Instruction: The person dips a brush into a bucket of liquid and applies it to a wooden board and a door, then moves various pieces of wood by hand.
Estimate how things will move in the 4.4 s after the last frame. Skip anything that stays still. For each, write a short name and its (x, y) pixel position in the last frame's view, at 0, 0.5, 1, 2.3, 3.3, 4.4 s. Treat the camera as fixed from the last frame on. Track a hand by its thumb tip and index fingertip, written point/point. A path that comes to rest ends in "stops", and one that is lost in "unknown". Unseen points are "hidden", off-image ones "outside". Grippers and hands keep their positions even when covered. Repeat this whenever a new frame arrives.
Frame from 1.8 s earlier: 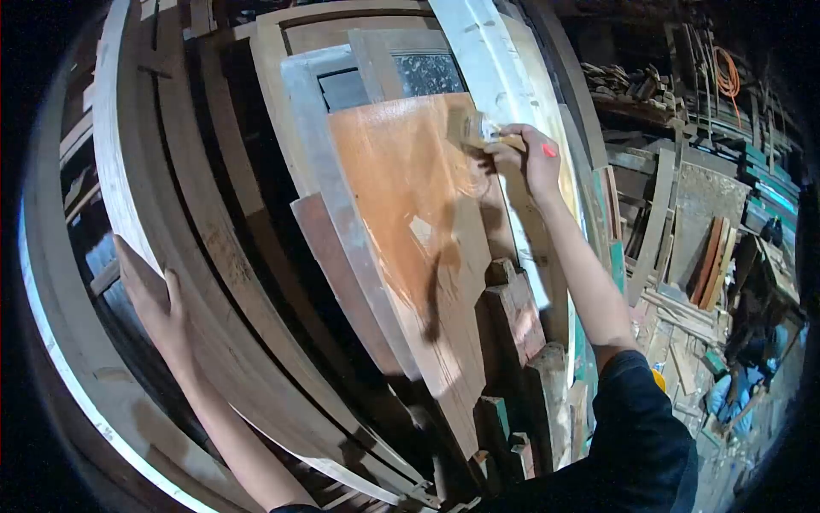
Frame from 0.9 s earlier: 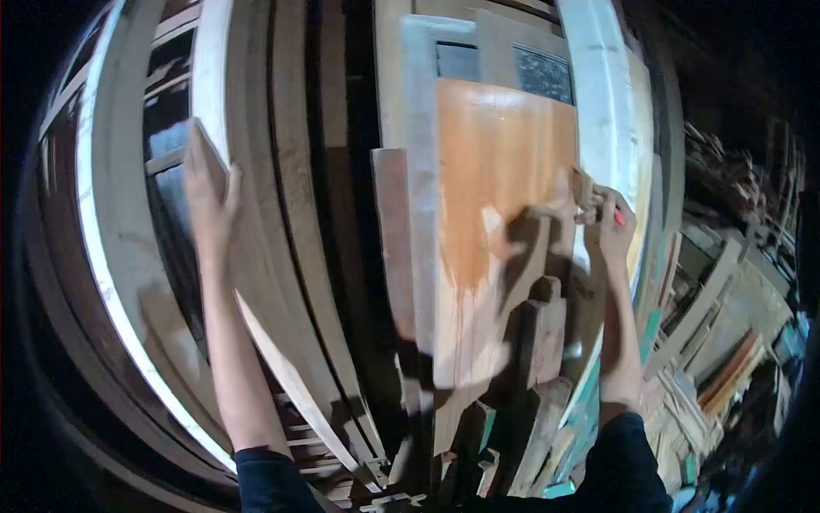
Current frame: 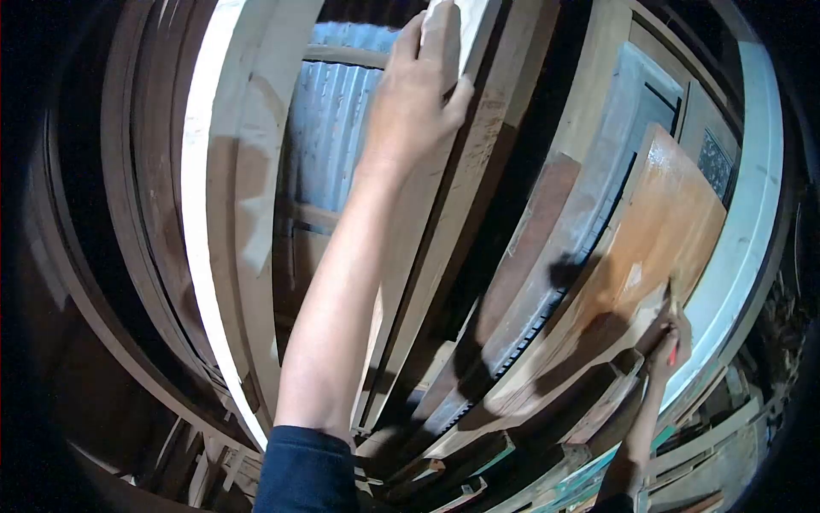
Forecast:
paintbrush with red-tipped handle: (671, 315) (632, 349) (669, 293) (611, 367) (598, 360) (689, 295)
left hand: (459, 71)/outside (460, 73)/outside (452, 74)/(431, 7) (485, 76)/(480, 7) (481, 73)/(470, 7) (485, 76)/(472, 16)
right hand: (679, 326)/(673, 312) (632, 363)/(634, 351) (681, 300)/(676, 291) (608, 377)/(605, 374) (589, 366)/(593, 359) (696, 284)/(688, 292)

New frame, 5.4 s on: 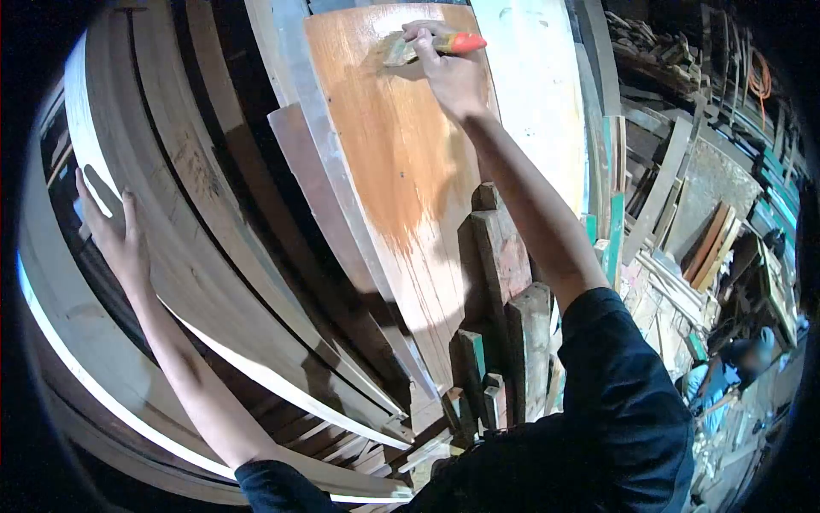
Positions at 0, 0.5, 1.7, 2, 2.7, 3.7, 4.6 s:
paintbrush with red-tipped handle: (427, 46) (460, 242) (509, 397) (552, 438) (563, 497) outside (684, 383)
left hand: (123, 185)/(81, 170) (126, 184)/(84, 169) (133, 188)/(95, 166) (155, 264)/(100, 238) (472, 447)/(484, 441) (628, 475)/(637, 466) (643, 364)/(644, 359)
right hand: (421, 46)/(412, 48) (448, 236)/(454, 238) (523, 386)/(513, 390) (560, 431)/(550, 433) (558, 497)/(561, 493) outside (689, 382)/(688, 384)

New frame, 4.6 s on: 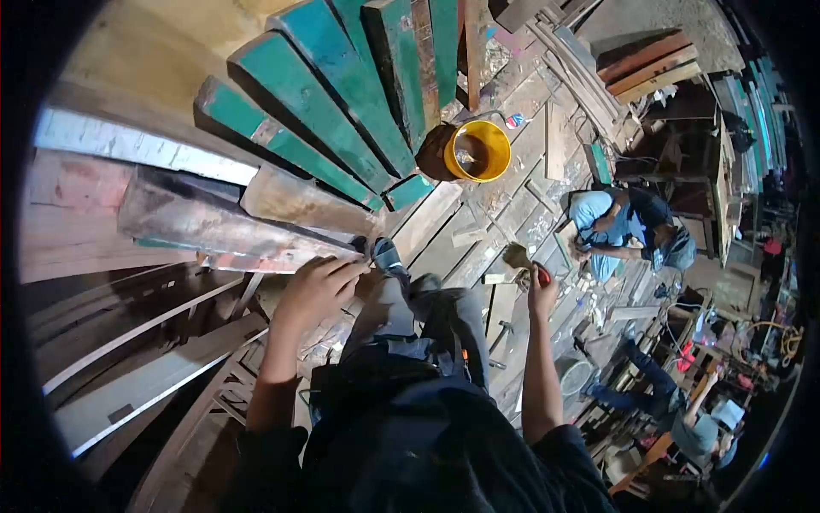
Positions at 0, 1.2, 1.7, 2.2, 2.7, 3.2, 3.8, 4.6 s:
paintbrush with red-tipped handle: (527, 264) (482, 143) (512, 159) (432, 134) (219, 261) hidden hidden (69, 299)
left hand: (353, 285)/(362, 271) (459, 247)/(458, 250) (462, 271)/(457, 261) (399, 405)/(390, 396) (338, 433)/(331, 423) (262, 417)/(255, 406) (169, 395)/(163, 385) (164, 383)/(158, 370)
right hand: (533, 268)/(535, 267) (486, 143)/(490, 146) (514, 166)/(517, 170) (457, 147)/(450, 141) (250, 268)/(242, 251) unknown

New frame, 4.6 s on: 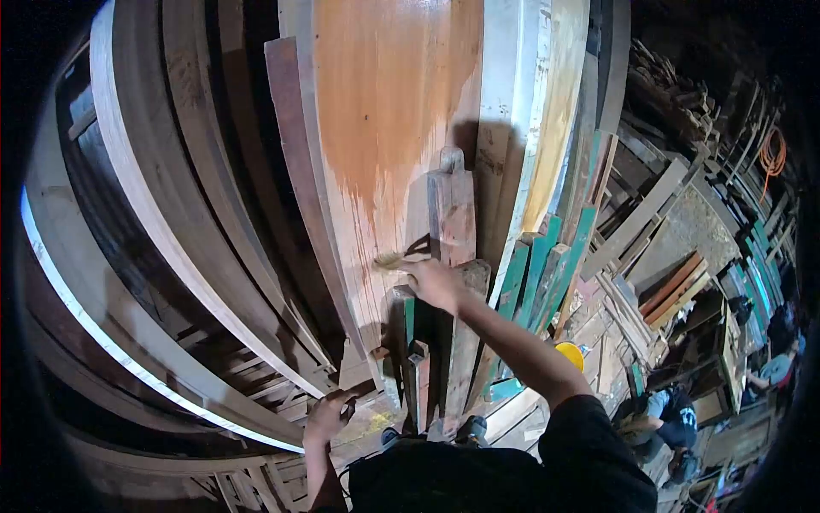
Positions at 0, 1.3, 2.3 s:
paintbrush with red-tipped handle: (404, 263) (367, 178) (498, 356)
left hand: (351, 409)/(356, 394) (332, 425)/(329, 410) (421, 428)/(414, 415)
right hand: (414, 271)/(397, 262) (378, 221)/(373, 203) (516, 370)/(510, 363)

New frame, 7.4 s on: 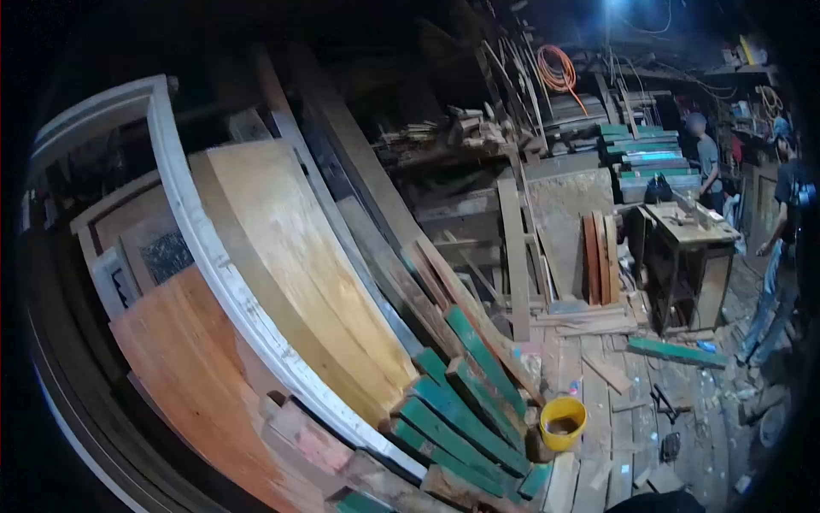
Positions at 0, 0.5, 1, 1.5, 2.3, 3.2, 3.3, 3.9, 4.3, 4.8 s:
paintbrush with red-tipped handle: hidden outside (602, 437) (661, 384) (617, 326) (606, 319) (600, 330) (564, 405) (567, 403) (577, 370)

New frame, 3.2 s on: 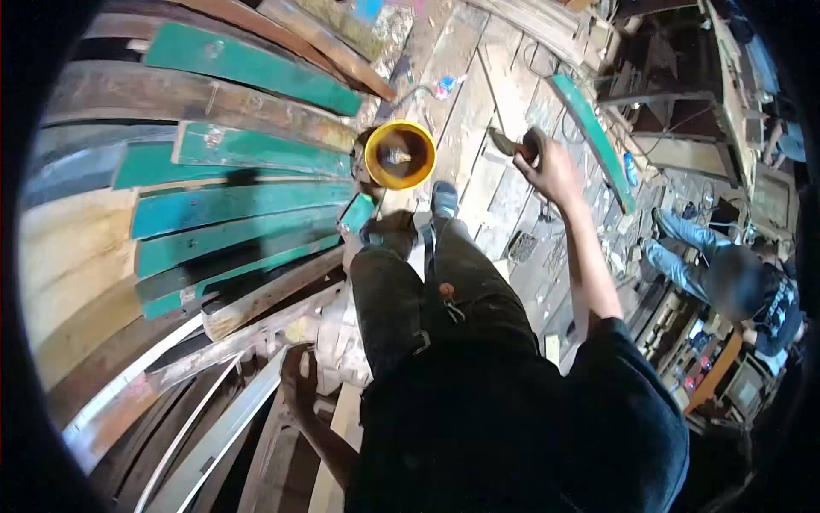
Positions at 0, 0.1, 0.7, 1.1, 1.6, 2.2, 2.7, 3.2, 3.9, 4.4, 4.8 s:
paintbrush with red-tipped handle: (512, 146) (491, 137) (404, 146) (408, 149) (398, 196) (256, 270) (283, 343) (314, 282) (248, 316) (210, 340) (184, 364)
left hand: (308, 354)/(305, 346) (322, 364)/(321, 356) (371, 332)/(371, 325) (371, 319)/(373, 312) (350, 277)/(358, 274) (266, 294)/(276, 293) (254, 342)/(281, 339) (335, 349)/(345, 339) (299, 462)/(301, 452) (318, 461)/(319, 453) (290, 464)/(290, 457)
right hand: (514, 157)/(528, 147) (487, 145)/(500, 135) (410, 147)/(415, 140) (413, 151)/(421, 150) (413, 232)/(414, 231) (370, 279)/(371, 271) (304, 331)/(257, 318) (331, 297)/(324, 291) (247, 310)/(239, 304) (193, 333)/(196, 337) (180, 360)/(183, 362)

